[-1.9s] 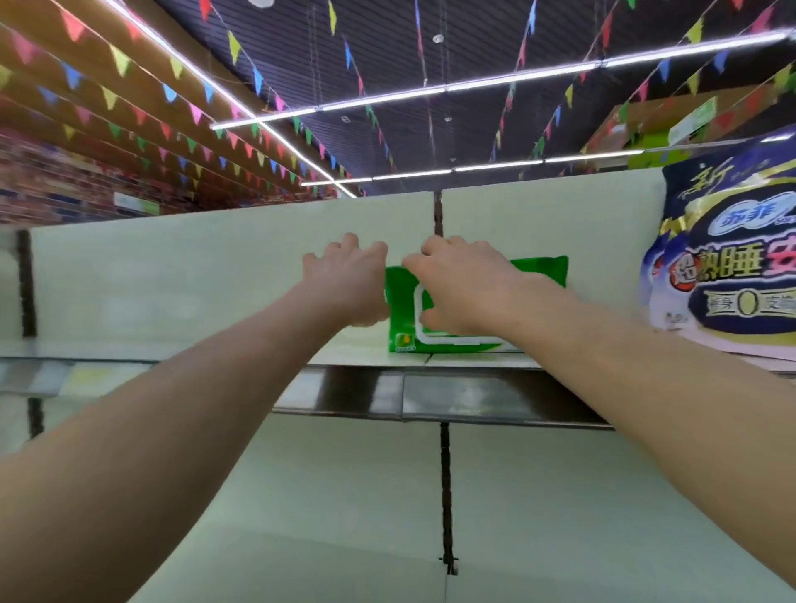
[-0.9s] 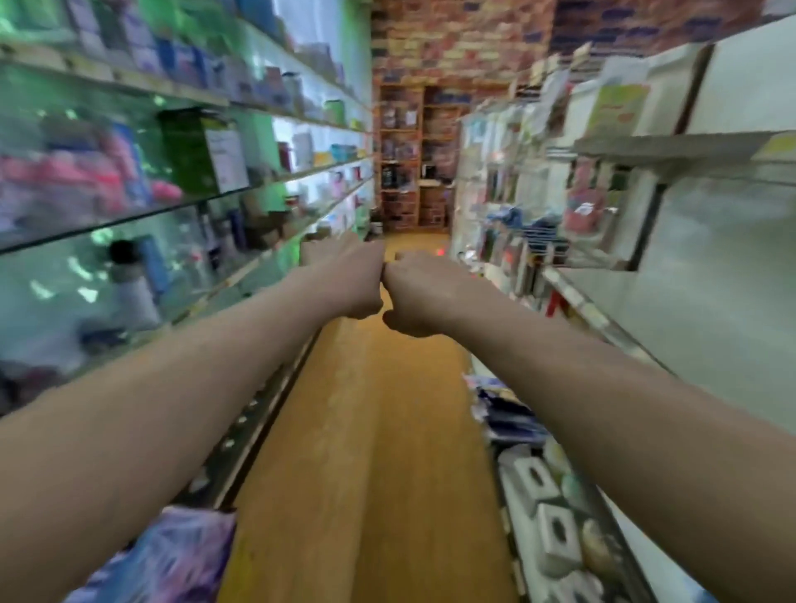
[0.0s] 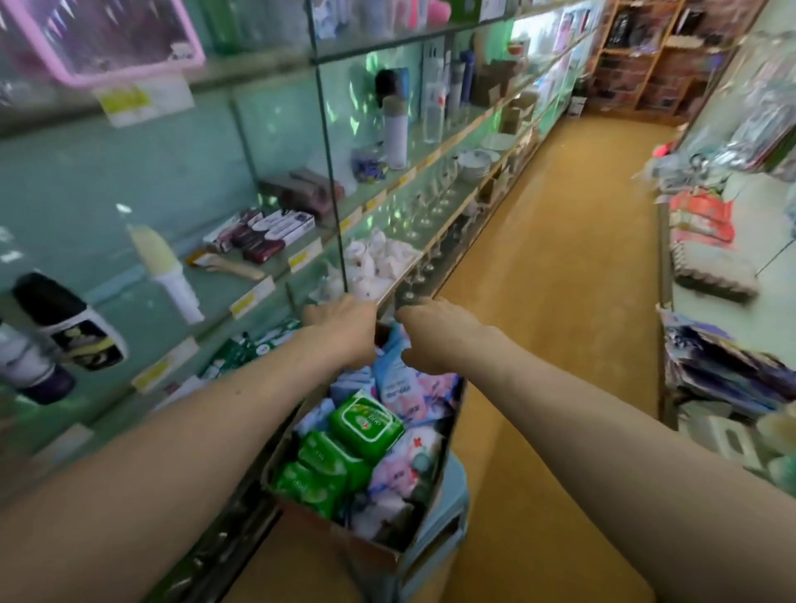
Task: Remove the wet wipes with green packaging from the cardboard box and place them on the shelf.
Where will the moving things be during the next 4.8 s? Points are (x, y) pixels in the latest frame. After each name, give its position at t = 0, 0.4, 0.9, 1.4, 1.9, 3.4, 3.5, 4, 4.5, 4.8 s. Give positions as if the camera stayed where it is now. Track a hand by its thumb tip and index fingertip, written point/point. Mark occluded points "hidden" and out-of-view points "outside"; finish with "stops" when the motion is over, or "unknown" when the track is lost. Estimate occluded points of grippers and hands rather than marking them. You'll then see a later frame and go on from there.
small green wet wipes pack: (367, 425) (367, 425) (357, 421) (366, 433) (390, 410) hidden hidden hidden hidden hidden
small green wet wipes pack: (332, 459) (332, 459) (342, 454) (336, 460) (349, 427) hidden hidden hidden hidden hidden
left hand: (383, 343)/(369, 324) (350, 416)/(341, 391) (349, 431)/(315, 431) (349, 446)/(306, 443) (363, 421)/(334, 398) unknown
right hand: (403, 345)/(402, 320) (386, 407)/(387, 391) (350, 434)/(370, 391) (351, 416)/(373, 415) (377, 399)/(392, 380) unknown

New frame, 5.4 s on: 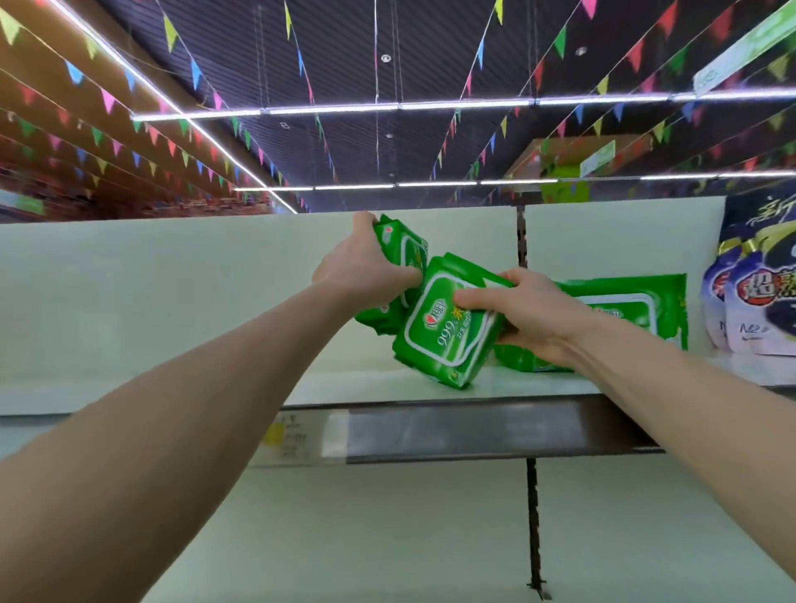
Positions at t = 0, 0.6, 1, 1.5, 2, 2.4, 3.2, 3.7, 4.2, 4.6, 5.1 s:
small green wet wipes pack: (448, 321) (426, 307) (427, 320) (418, 322) (418, 322) (418, 322) (418, 322) hidden hidden hidden hidden
small green wet wipes pack: (394, 274) (388, 262) (397, 262) (385, 254) (401, 257) (418, 307) (418, 300) (438, 340) (440, 338) (448, 337) (461, 340)
left hand: (416, 273)/(378, 223) (397, 266)/(368, 222) (405, 268)/(376, 220) (395, 259)/(360, 214) (401, 265)/(387, 251) (401, 335)/(399, 321) (423, 327)/(420, 303) (423, 347)/(409, 302) (427, 360)/(407, 311) (433, 358)/(434, 337) (457, 343)/(448, 312)
right hand: (449, 302)/(475, 285) (443, 340)/(437, 331) (441, 347)/(431, 307) (436, 326)/(431, 289) (418, 265)/(422, 251) (440, 294)/(427, 278) (432, 291)/(444, 267) (460, 344)/(446, 305) (454, 353)/(440, 312) (469, 333)/(448, 313) (476, 331)/(466, 319)

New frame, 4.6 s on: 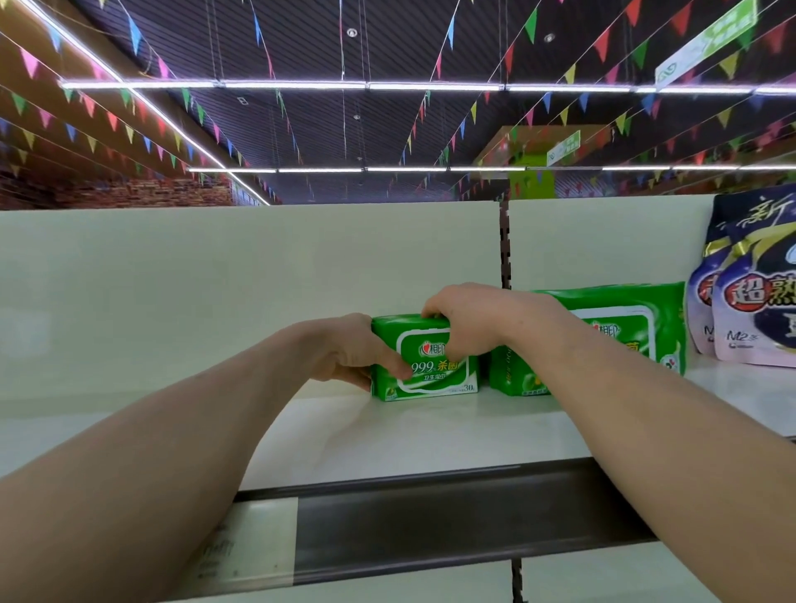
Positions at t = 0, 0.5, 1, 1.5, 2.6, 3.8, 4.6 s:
small green wet wipes pack: (425, 357) (441, 359) (441, 367) (452, 360) stops
left hand: (409, 382)/(410, 357) (436, 364)/(425, 324) (428, 367)/(413, 327) (415, 355)/(402, 309) unknown
right hand: (450, 350)/(424, 325) (457, 348)/(445, 334) (466, 345)/(445, 333) (465, 332)/(440, 308) unknown

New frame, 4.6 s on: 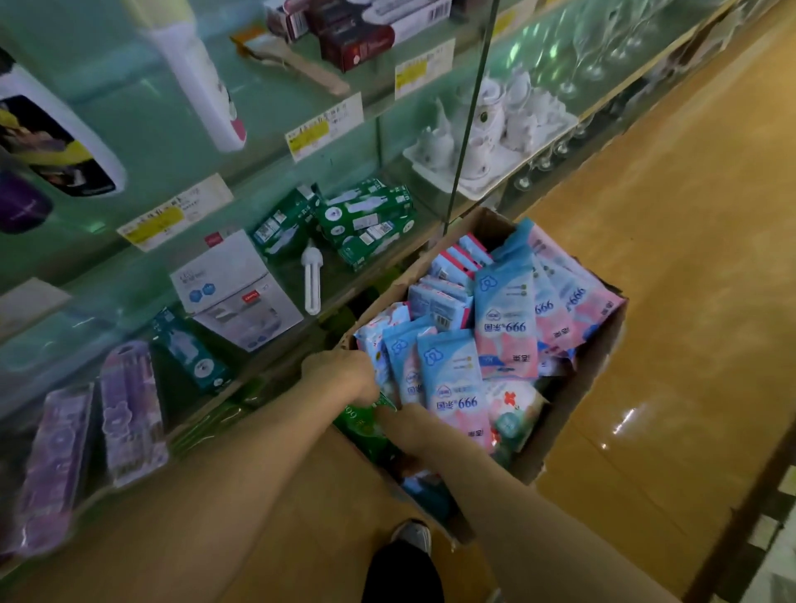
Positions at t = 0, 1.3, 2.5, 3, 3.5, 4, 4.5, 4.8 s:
small green wet wipes pack: (367, 425) outside hidden hidden hidden hidden hidden hidden
left hand: (374, 379)/(359, 370) outside unknown
right hand: (379, 415)/(384, 432) outside unknown

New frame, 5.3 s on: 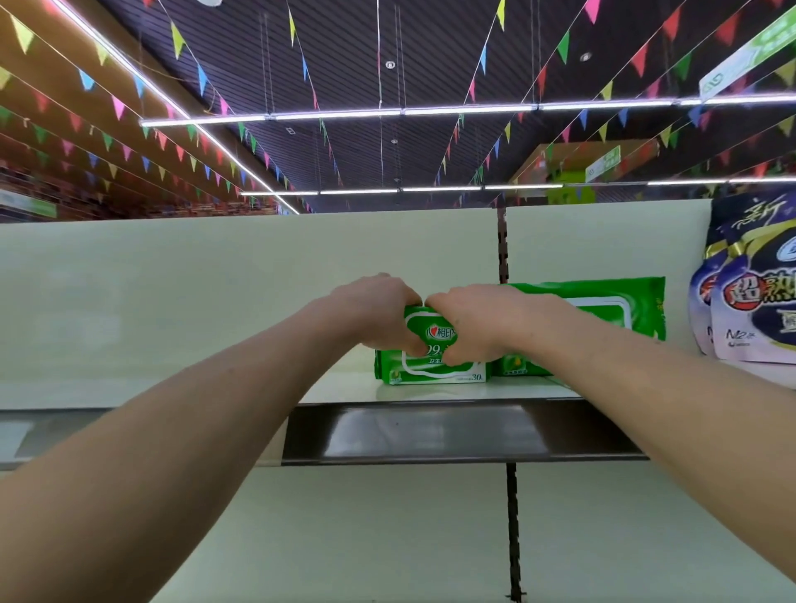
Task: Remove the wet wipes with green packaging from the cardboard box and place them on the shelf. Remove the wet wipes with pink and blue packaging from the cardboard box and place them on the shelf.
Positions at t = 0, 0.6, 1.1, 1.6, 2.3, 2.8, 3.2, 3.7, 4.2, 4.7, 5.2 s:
left hand: (426, 346)/(420, 317) (426, 347)/(423, 316) (416, 350)/(409, 295) (376, 346)/(369, 288) (57, 493)/(48, 401) unknown
right hand: (440, 353)/(430, 315) (437, 351)/(435, 321) (429, 354)/(421, 315) (389, 333)/(366, 286) (67, 471)/(40, 407) unknown

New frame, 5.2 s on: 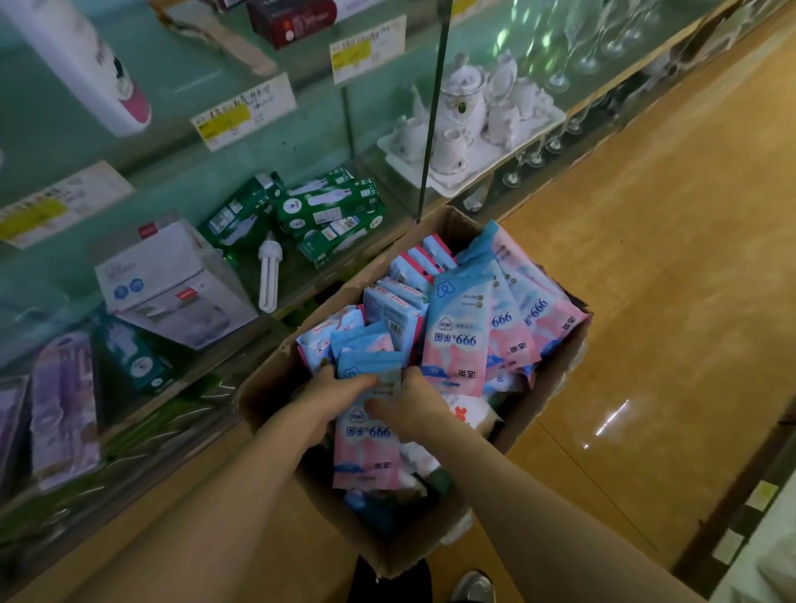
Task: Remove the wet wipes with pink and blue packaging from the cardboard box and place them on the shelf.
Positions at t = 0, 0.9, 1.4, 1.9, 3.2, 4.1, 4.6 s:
pink and blue wet wipes pack: (368, 420) (355, 400) (456, 306) (593, 216) hidden hidden hidden
pink and blue wet wipes pack: (353, 367) (335, 390) (417, 303) (511, 230) hidden hidden hidden
left hand: (380, 378)/(363, 369) (368, 353)/(366, 371) (479, 322)/(469, 309) (591, 224)/(593, 244) unknown
right hand: (369, 403)/(396, 382) (365, 377)/(375, 383) (477, 264)/(499, 266) (660, 160)/(635, 184) unknown

